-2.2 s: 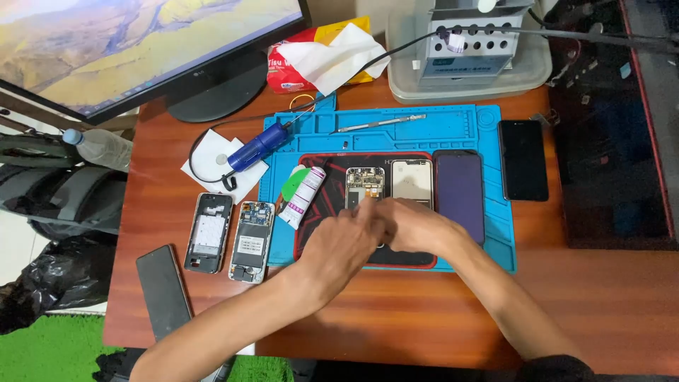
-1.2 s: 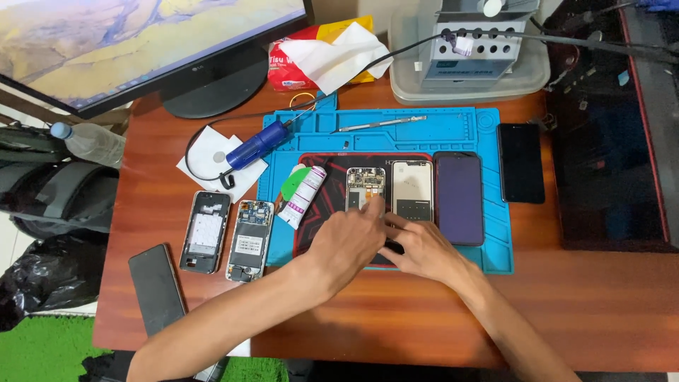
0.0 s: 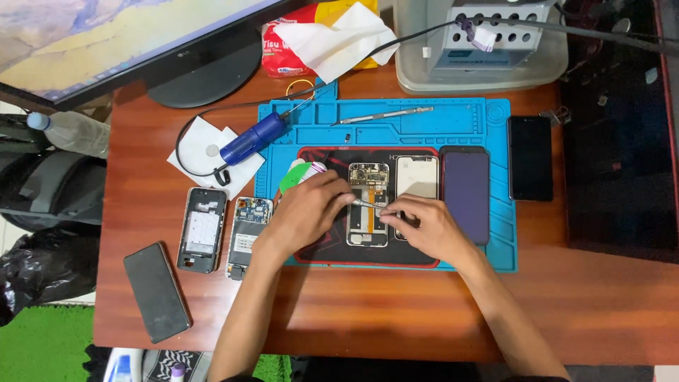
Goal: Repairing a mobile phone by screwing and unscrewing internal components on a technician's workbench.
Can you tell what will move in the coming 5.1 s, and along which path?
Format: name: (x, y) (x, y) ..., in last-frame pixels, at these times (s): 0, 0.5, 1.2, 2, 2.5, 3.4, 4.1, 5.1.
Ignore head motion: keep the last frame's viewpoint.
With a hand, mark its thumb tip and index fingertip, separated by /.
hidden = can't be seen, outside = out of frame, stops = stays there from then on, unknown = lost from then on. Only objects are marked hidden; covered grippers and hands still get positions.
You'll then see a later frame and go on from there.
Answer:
silver precision screwdriver: (367, 205) (369, 216) (365, 220) (362, 218) (363, 217) (362, 218) (359, 229) hidden
left hand: (351, 196)/(346, 202) (359, 213)/(355, 212) (353, 217)/(345, 218) (347, 215)/(343, 215) (346, 214)/(341, 216) (347, 218)/(340, 222) (347, 227)/(341, 234) (368, 241)/(364, 240)
right hand: (383, 218)/(383, 216) (394, 220)/(387, 216) (390, 223)/(385, 225) (394, 223)/(397, 224) (391, 223)/(391, 223) (396, 222)/(395, 223) (388, 231)/(383, 215) (387, 245)/(378, 233)

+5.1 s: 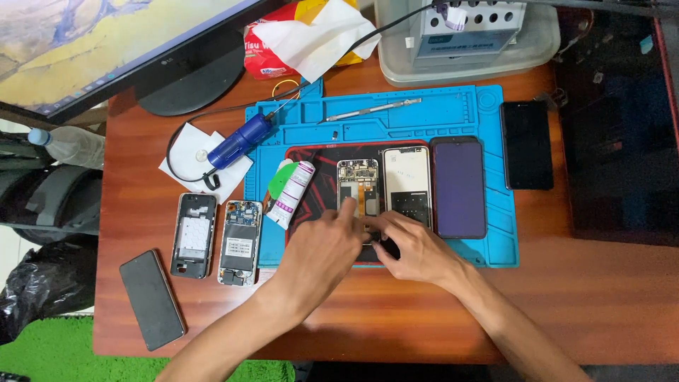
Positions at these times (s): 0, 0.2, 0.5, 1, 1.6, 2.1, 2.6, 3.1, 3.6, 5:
white phone frame with black patch: (408, 190) (408, 190) (408, 190) (408, 175) stops
left hand: (349, 236)/(345, 235) (349, 239)/(355, 229) (350, 237)/(352, 234) (349, 233)/(353, 229) (352, 238)/(361, 232) (357, 234)/(362, 236) (354, 228)/(361, 226) (346, 231)/(353, 237) (355, 224)/(360, 227) (359, 232)/(363, 238)
right hand: (372, 240)/(362, 228) (373, 241)/(366, 234) (374, 240)/(371, 237) (387, 230)/(375, 231) (379, 241)/(378, 243) (379, 244)/(381, 244) (371, 239)/(380, 244) (374, 239)/(381, 242) (375, 240)/(385, 246) (379, 244)/(382, 244)

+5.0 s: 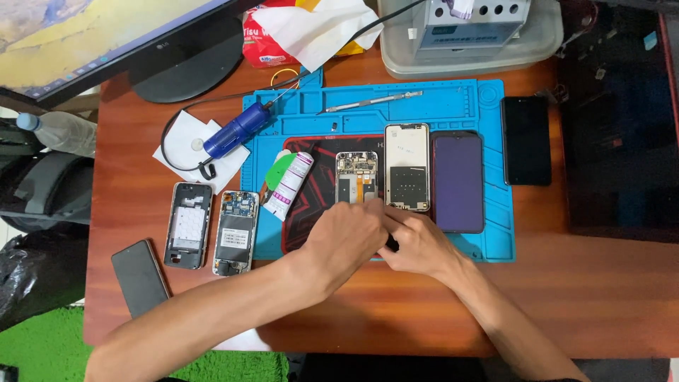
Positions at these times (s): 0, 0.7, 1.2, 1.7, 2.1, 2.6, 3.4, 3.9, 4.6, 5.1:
left hand: (358, 224)/(362, 230) (343, 219)/(348, 224) (354, 219)/(365, 218) (353, 219)/(358, 221) (334, 210)/(333, 214) (331, 213)/(329, 218) (325, 208)/(330, 215) (331, 215)/(329, 220) (306, 220)/(308, 228) (307, 228)/(317, 225)
right hand: (378, 236)/(381, 237) (391, 234)/(383, 231) (390, 235)/(388, 237) (380, 233)/(383, 238) (372, 229)/(370, 227) (371, 229)/(369, 227) (368, 225)/(364, 228) (369, 223)/(364, 226) (360, 235)/(357, 226) (360, 236)/(359, 230)

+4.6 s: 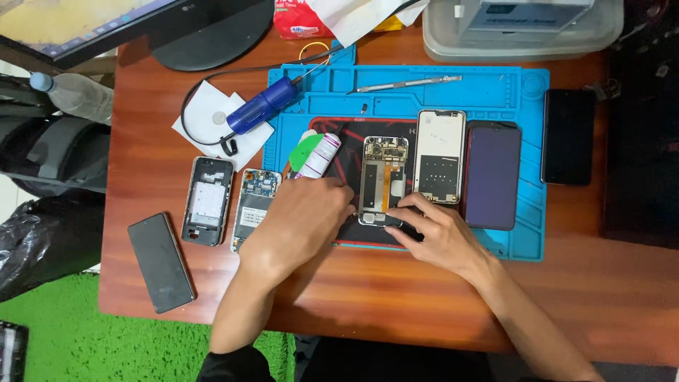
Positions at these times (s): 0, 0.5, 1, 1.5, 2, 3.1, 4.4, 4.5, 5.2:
silver precision screwdriver: hidden hidden (375, 217) hidden hidden hidden hidden (369, 207) (348, 178)
left hand: (338, 206)/(338, 214) (336, 214)/(346, 211) (354, 216)/(342, 212) (368, 218)/(354, 215) (353, 218)/(354, 220) (356, 215)/(357, 217) (342, 203)/(354, 209) (359, 207)/(361, 204) (349, 190)/(361, 196)
right hand: (389, 225)/(388, 215) (390, 226)/(389, 219) (389, 227)/(391, 219) (390, 229)/(390, 222) (391, 228)/(390, 222) (391, 227)/(390, 221) (388, 228)/(385, 216) (391, 224)/(390, 205) (401, 238)/(419, 187)

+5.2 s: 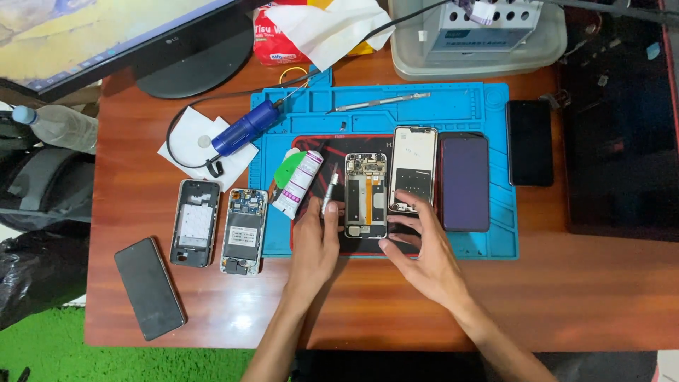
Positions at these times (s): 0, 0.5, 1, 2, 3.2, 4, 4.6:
opened phone with orange flex cable: (366, 195) (373, 196) (384, 167) (425, 161) (436, 160) (440, 159) (440, 152)
silver precision screwdriver: (330, 191) (327, 190) (343, 152) (375, 180) (365, 184) (366, 186) (357, 183)
left hand: (332, 202)/(343, 208) (326, 205)/(343, 206) (341, 165)/(332, 191) (363, 190)/(365, 191) (349, 188)/(356, 182) (339, 184)/(344, 195) (343, 197)/(345, 176)
right hand: (383, 244)/(397, 195) (371, 224)/(394, 178) (382, 222)/(385, 132) (403, 184)/(408, 172) (416, 172)/(415, 164) (411, 183)/(416, 173) (410, 172)/(408, 171)

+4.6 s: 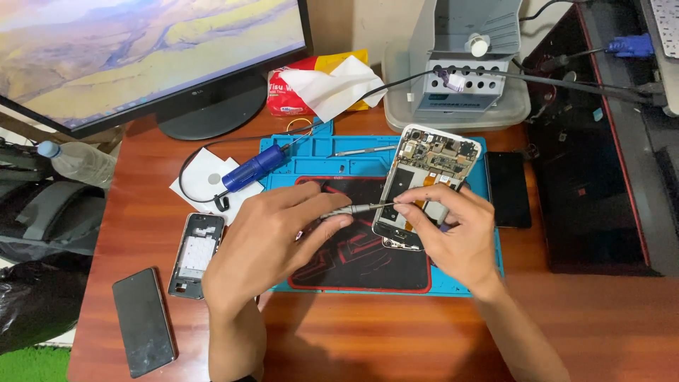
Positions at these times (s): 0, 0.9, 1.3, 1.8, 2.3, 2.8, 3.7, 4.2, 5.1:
opened phone with orange flex cable: (426, 188) (456, 145) (450, 148) (420, 152) (424, 152) (444, 142) (451, 145) (454, 146) (462, 138)
silver precision screwdriver: (358, 209) (381, 202) (388, 197) (370, 195) (374, 195) (380, 189) (381, 194) (391, 191) (387, 193)
left hand: (346, 220)/(348, 204) (371, 215)/(353, 221) (337, 220)/(373, 202) (365, 202)/(340, 208) (369, 200)/(346, 209) (373, 197)/(344, 207) (373, 202)/(341, 211) (348, 211)/(374, 197) (381, 203)/(361, 209)
right hand: (402, 204)/(400, 204) (418, 197)/(441, 134) (413, 200)/(432, 134) (396, 200)/(405, 135) (400, 198)/(410, 135) (408, 191)/(436, 121) (413, 198)/(443, 130) (416, 194)/(443, 129) (419, 193)/(458, 118)

